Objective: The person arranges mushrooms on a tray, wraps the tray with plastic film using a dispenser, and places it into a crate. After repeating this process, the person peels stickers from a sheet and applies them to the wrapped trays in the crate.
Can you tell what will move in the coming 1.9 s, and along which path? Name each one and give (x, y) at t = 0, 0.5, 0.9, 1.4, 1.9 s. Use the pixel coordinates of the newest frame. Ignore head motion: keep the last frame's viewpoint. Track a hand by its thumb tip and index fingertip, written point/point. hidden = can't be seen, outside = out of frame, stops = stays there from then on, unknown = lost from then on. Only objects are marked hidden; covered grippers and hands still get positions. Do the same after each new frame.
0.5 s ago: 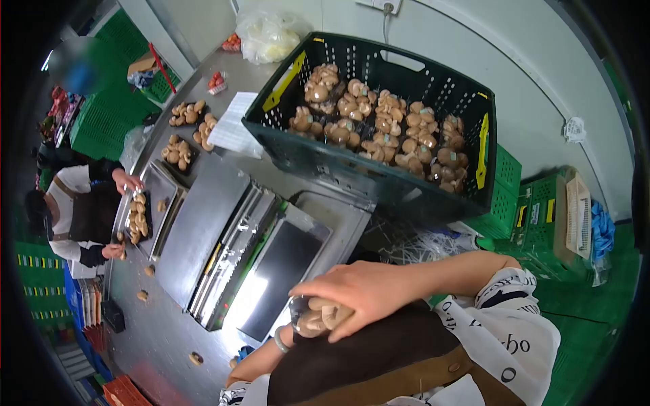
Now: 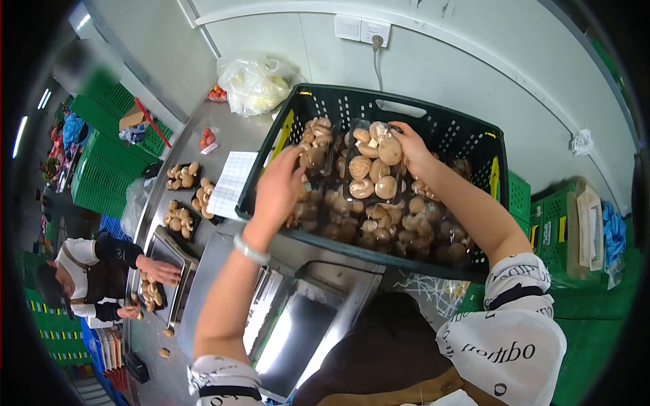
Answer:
plastic-wrapped tray of mushrooms: (373, 162) (355, 155) hidden hidden hidden
left hand: (302, 169)/(300, 149) (328, 160)/(326, 134) (325, 159)/(323, 131) (153, 314)/(155, 309) (141, 309)/(151, 311)
right hand: (391, 129)/(386, 125) (371, 130)/(383, 125) (348, 162)/(345, 141) (186, 219)/(180, 208) (140, 260)/(144, 256)

